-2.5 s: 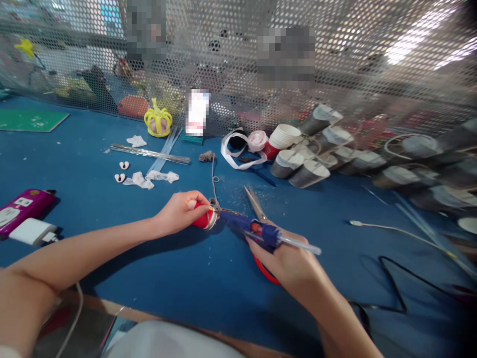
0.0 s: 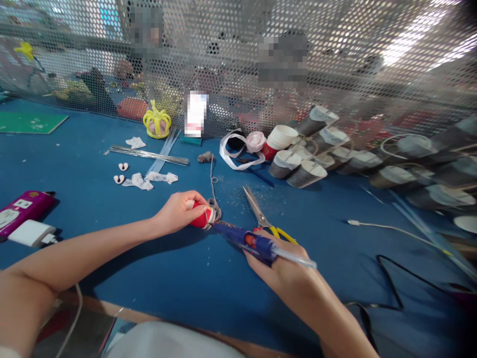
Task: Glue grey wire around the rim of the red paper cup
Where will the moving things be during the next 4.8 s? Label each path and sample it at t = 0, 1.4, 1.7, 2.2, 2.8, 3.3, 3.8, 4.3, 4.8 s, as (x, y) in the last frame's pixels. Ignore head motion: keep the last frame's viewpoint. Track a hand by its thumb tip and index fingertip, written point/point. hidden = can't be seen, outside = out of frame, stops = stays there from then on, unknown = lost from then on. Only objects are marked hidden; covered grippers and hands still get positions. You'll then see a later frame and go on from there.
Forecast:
red paper cup: (202, 216) (209, 214) (215, 231) (214, 234) (213, 235) (209, 231) (211, 234) stops
blue hot glue gun: (252, 243) (291, 196) (308, 213) stops
grey wire: (212, 181) (212, 181) (212, 181) (207, 187) (211, 191) stops
left hand: (206, 207)/(207, 209) (209, 211)/(212, 211) (216, 245)/(220, 246) (216, 249)/(221, 255) (216, 233)/(221, 224) (219, 223)/(215, 217) (219, 227)/(217, 224) (218, 230)/(219, 228) (215, 232)/(219, 230)
right hand: (252, 245)/(250, 252) (276, 196)/(276, 204) (227, 202)/(207, 221) (213, 223)/(217, 228) (230, 211)/(232, 214) (242, 206)/(241, 199) (241, 202)/(238, 198) (235, 206)/(232, 203) (228, 210)/(226, 207)

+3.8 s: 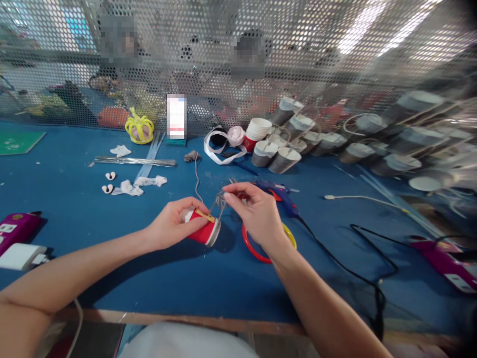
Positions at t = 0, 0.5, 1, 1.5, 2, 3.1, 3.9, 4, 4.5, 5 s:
red paper cup: (202, 227) (204, 228) (204, 225) (205, 225) (204, 225) (196, 211) (201, 221) (201, 223) (204, 237) (208, 250)
grey wire: (198, 191) (198, 191) (198, 189) (197, 188) (197, 188) (195, 182) (196, 180) (196, 181) (192, 184) (209, 180)
left hand: (209, 219)/(207, 217) (207, 222)/(208, 220) (205, 223)/(209, 221) (203, 226)/(208, 223) (204, 232)/(209, 232) (200, 205)/(200, 200) (206, 217)/(208, 208) (206, 220)/(209, 210) (209, 232)/(216, 225) (211, 243)/(217, 240)
right hand: (226, 193)/(224, 190) (221, 198)/(219, 195) (216, 202)/(214, 200) (210, 207)/(210, 203) (211, 209)/(212, 205) (207, 208)/(215, 213) (230, 186)/(207, 200) (228, 189)/(203, 202) (229, 185)/(197, 193) (219, 130)/(206, 146)

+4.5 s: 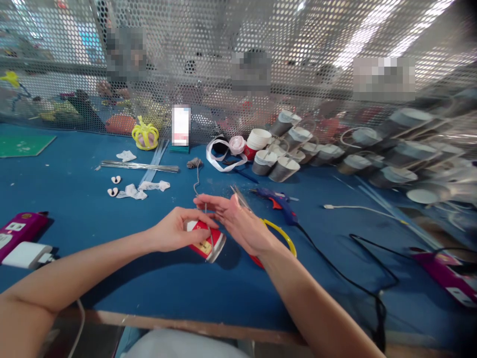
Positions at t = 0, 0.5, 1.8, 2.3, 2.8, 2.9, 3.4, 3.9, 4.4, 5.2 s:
red paper cup: (206, 241) (210, 254) (198, 219) (195, 214) stops
blue hot glue gun: (278, 200) (278, 200) (277, 198) (252, 202) (237, 221) (236, 222) (235, 228) stops
grey wire: (197, 189) (211, 186) (197, 181) stops
left hand: (211, 236)/(218, 230) (213, 247)/(219, 244) (204, 208)/(203, 209) (197, 206)/(198, 207) stops
right hand: (232, 191)/(200, 198) (221, 140)/(209, 154) (280, 208)/(282, 205) (244, 215)/(242, 216) (233, 230)/(238, 238) stops

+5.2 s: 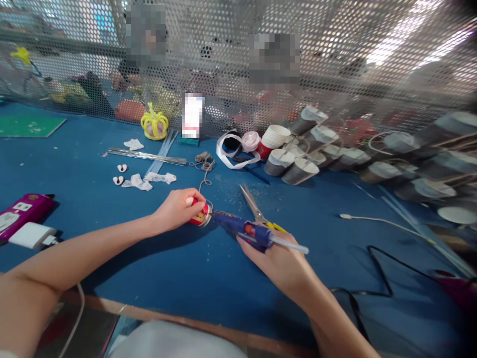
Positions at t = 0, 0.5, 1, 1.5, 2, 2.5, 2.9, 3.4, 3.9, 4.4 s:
blue hot glue gun: (248, 232) (248, 232) (248, 226) (247, 222) (245, 218) (247, 221) (248, 225) (248, 227) (247, 231) (247, 232)
right hand: (241, 235)/(242, 240) (242, 234)/(245, 241) (242, 230)/(246, 239) (242, 226)/(248, 238) (239, 225)/(243, 232) (242, 227)/(247, 236) (243, 229)/(251, 241) (243, 231)/(252, 244) (243, 235)/(246, 244) (244, 237)/(245, 244)

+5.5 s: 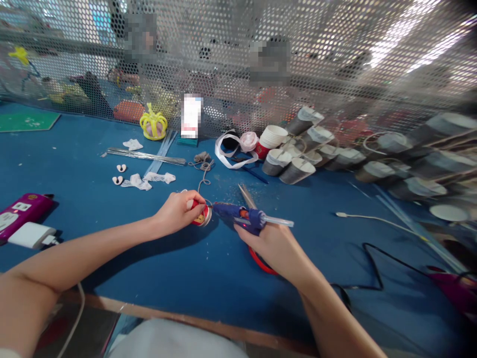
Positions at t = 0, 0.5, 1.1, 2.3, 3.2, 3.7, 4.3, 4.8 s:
red paper cup: (199, 213) (200, 213) (198, 212) (205, 210) (212, 230) stops
blue hot glue gun: (244, 216) (242, 214) (247, 225) (283, 199) (288, 206) stops
grey wire: (204, 176) (204, 176) (204, 176) (204, 176) (205, 183) (208, 188) stops
left hand: (203, 205)/(205, 207) (203, 206)/(204, 207) (202, 205)/(203, 207) (207, 206)/(210, 193) (214, 234)/(224, 203) (214, 220)/(217, 194) (215, 226)/(218, 197) (214, 229)/(221, 200)
right hand: (239, 223)/(244, 233) (238, 223)/(238, 228) (241, 230)/(250, 242) (279, 202)/(293, 210) (221, 220)/(213, 212) (231, 209)/(234, 211) (227, 208)/(232, 213) (225, 211)/(230, 215)

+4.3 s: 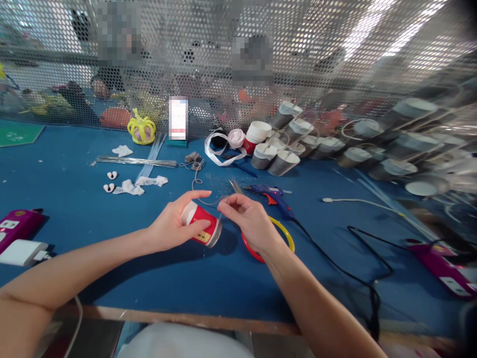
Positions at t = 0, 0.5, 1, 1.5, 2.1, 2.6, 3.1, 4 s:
left hand: (207, 223)/(209, 194) (207, 226)/(211, 198) (206, 226)/(209, 199) (206, 222)/(208, 196) (206, 220)/(207, 195) (204, 224)/(209, 200) (203, 219)/(204, 195) (207, 213)/(209, 196)
right hand: (217, 204)/(223, 209) (215, 207)/(222, 211) (215, 207)/(222, 212) (213, 207)/(220, 213) (212, 206)/(218, 212) (211, 207)/(218, 211) (216, 211)/(217, 221) (223, 201)/(210, 206)

